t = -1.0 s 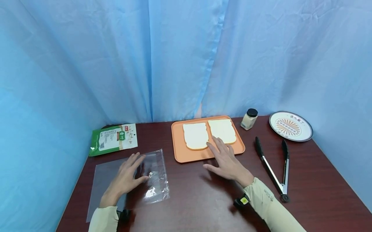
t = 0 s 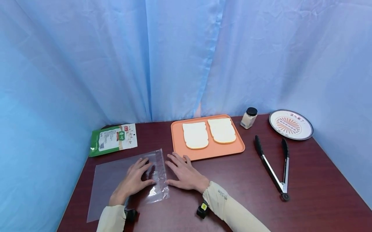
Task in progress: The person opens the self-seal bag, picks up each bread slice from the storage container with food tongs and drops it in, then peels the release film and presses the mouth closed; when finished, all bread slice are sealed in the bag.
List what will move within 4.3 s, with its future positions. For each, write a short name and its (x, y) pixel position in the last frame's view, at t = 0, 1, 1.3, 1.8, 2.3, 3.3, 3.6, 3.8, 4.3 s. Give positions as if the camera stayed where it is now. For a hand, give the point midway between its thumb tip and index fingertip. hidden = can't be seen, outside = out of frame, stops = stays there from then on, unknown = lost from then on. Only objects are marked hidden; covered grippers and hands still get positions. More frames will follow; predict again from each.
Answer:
left hand: (158, 170) (159, 172) (159, 171) (160, 170) (157, 169) (154, 165) stops

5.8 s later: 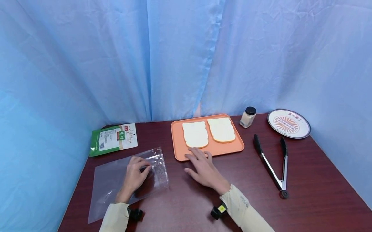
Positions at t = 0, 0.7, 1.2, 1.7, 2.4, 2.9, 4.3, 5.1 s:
black-tipped metal food tongs: (274, 165) (274, 165) (274, 165) (274, 165) (275, 164) (277, 163) (257, 157) (239, 155)
right hand: (188, 161) (233, 156) (267, 155) (277, 156) (276, 156) (279, 156) (254, 151) (239, 150)

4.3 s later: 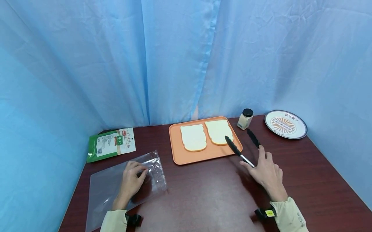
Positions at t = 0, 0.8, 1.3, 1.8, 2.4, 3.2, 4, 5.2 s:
black-tipped metal food tongs: (255, 158) (237, 157) (234, 156) (235, 156) (237, 156) (246, 158) (236, 165) (216, 170)
white bread slice: (219, 132) (219, 132) (219, 132) (219, 131) (218, 130) (220, 131) (200, 145) (177, 169)
right hand: (253, 152) (238, 152) (234, 151) (235, 151) (236, 151) (244, 155) (234, 163) (215, 171)

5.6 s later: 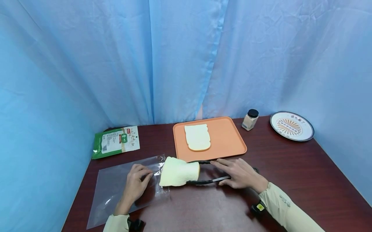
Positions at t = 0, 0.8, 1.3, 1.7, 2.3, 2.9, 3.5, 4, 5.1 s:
clear plastic self-seal bag: (130, 187) (132, 189) (135, 190) (137, 191) (137, 193) stops
black-tipped metal food tongs: (218, 172) (213, 174) (210, 175) (208, 176) (206, 177) (204, 178) (201, 179) (200, 179) (196, 179)
white bread slice: (178, 172) (174, 178) (171, 181) (168, 182) (167, 186) (164, 188) (162, 191) (161, 190) (157, 191)
left hand: (157, 172) (158, 174) (160, 176) (162, 177) (162, 177) (165, 179) stops
right hand: (217, 172) (212, 173) (208, 175) (206, 176) (205, 179) (202, 179) (200, 181) (198, 181) (194, 181)

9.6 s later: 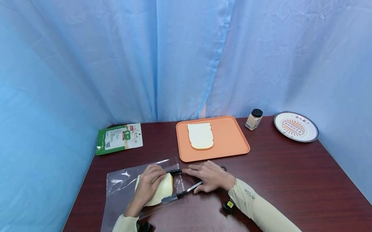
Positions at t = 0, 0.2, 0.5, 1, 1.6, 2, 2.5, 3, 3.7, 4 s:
black-tipped metal food tongs: (191, 179) (191, 179) (191, 179) (193, 177) (189, 178) (185, 178) (183, 178) (183, 179) (183, 178) (187, 176)
white bread slice: (153, 189) (153, 188) (153, 188) (154, 186) (149, 188) stops
right hand: (191, 181) (190, 181) (191, 180) (191, 179) (188, 180) (184, 180) (182, 181) (182, 181) (183, 179) (186, 177)

